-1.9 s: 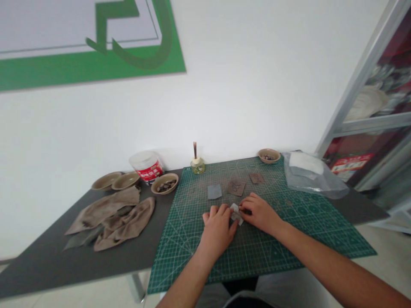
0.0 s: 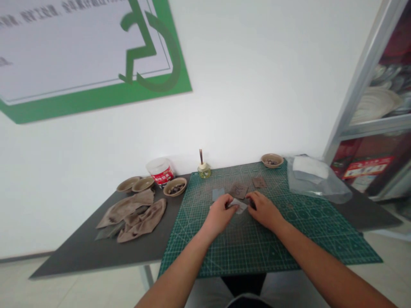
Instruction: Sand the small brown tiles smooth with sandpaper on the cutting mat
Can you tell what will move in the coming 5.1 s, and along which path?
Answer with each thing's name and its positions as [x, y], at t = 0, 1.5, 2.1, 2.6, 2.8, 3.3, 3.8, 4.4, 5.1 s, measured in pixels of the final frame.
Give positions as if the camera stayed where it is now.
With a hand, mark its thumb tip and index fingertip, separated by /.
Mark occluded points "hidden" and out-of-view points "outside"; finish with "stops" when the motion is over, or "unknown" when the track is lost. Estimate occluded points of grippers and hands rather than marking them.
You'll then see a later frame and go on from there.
gray-blue sandpaper square: [238, 205] [194, 197] stops
small brown tile: hidden [250, 202] [212, 190] [192, 177] stops
thin wooden brushes: [201, 157] [201, 157] [201, 157] [200, 157] [200, 157] [199, 154] [204, 150] [200, 146] [197, 159]
left hand: [235, 208]/[235, 209] [214, 210]/[221, 205] [214, 196]/[216, 190] [193, 179]/[193, 176] [195, 179]/[195, 176] [195, 179]/[193, 177] [195, 180]/[193, 177] stops
right hand: [252, 206]/[246, 200] [252, 207]/[247, 202] [211, 190]/[216, 184] unknown

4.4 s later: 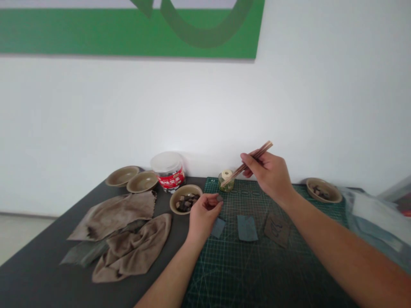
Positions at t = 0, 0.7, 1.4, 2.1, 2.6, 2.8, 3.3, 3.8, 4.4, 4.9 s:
small brown tile: [219, 198] [220, 199] [220, 200] [222, 201] [222, 202] [229, 205] [236, 207] [310, 185] hidden hidden
thin wooden brushes: [250, 160] [239, 178] [245, 159] [237, 158] [233, 164] stops
left hand: [223, 204]/[219, 197] [225, 205]/[220, 198] [224, 204]/[219, 199] [226, 206]/[222, 200] [226, 206]/[222, 203] [231, 212]/[227, 209] [238, 219]/[234, 209] [238, 220]/[238, 210] [229, 217]/[232, 214] [193, 202]/[197, 197]
right hand: [245, 156]/[243, 164] [236, 173]/[235, 178] [243, 155]/[243, 161] [232, 157]/[234, 162] [230, 184]/[237, 179] [228, 211]/[231, 200] [237, 213]/[238, 205] [312, 186]/[311, 185] [312, 187]/[314, 186] [324, 190]/[322, 190]

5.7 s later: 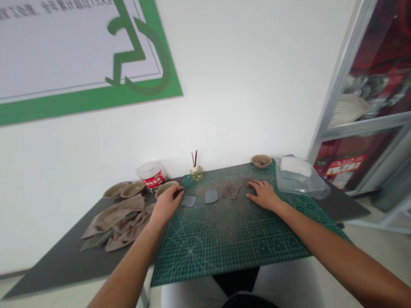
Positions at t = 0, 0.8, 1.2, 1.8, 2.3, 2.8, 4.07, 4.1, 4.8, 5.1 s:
small brown tile: [182, 192] [215, 200] [215, 180] [218, 183] stops
small brown-gray sandpaper piece: [249, 183] [253, 168] [260, 149] [226, 178] [225, 182] stops
left hand: [184, 194]/[184, 190] [218, 201]/[215, 199] [218, 181]/[217, 183] [220, 185]/[218, 184] [218, 186]/[218, 186] [218, 188]/[218, 189] [218, 188]/[220, 187] stops
right hand: [249, 195]/[250, 183] [255, 167]/[253, 168] [263, 150]/[261, 148] [225, 178]/[226, 178] [222, 183]/[221, 185] stops

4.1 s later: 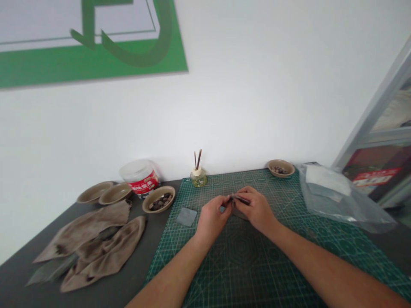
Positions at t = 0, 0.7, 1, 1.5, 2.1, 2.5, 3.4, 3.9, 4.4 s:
right hand: [235, 201]/[231, 202] [235, 200]/[231, 199] [235, 199]/[232, 201] [236, 199]/[232, 200] [236, 199]/[232, 199] [236, 200]/[232, 200] [237, 206]/[228, 196] [236, 208]/[225, 197] [240, 200]/[232, 189]

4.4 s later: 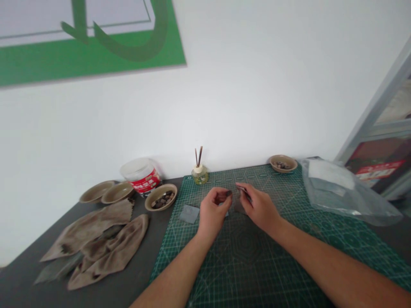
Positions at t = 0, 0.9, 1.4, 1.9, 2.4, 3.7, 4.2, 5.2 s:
small brown-gray sandpaper piece: [243, 192] [239, 196] [238, 196] [242, 193] [237, 195] [234, 196] [236, 196] [245, 195]
right hand: [244, 196]/[235, 185] [242, 200]/[232, 190] [240, 203]/[230, 189] [242, 198]/[234, 188] [241, 201]/[231, 189] [240, 202]/[231, 189] [240, 202]/[231, 191] [242, 197]/[242, 197]

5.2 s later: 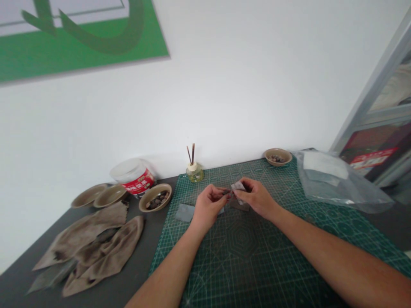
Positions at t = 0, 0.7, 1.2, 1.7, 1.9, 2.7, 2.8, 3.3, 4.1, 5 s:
small brown tile: [227, 192] [227, 192] [228, 193] [227, 194] [227, 194] [226, 194] [227, 193] [226, 194] [218, 188] [236, 236]
small brown-gray sandpaper piece: [239, 191] [237, 192] [236, 190] [235, 193] [237, 189] [236, 193] [236, 191] [236, 191] [238, 186] [244, 250]
left hand: [230, 197]/[222, 198] [230, 197]/[227, 196] [230, 198]/[227, 200] [230, 198]/[226, 200] [230, 198]/[227, 199] [230, 199]/[225, 199] [230, 199]/[225, 199] [230, 198]/[224, 196] [222, 189]/[221, 185] [237, 246]/[238, 243]
right hand: [236, 193]/[236, 193] [234, 194]/[231, 195] [233, 196]/[229, 194] [233, 199]/[229, 198] [234, 195]/[231, 195] [232, 198]/[228, 194] [233, 197]/[228, 194] [233, 196]/[230, 196] [235, 191]/[236, 193] [244, 244]/[238, 235]

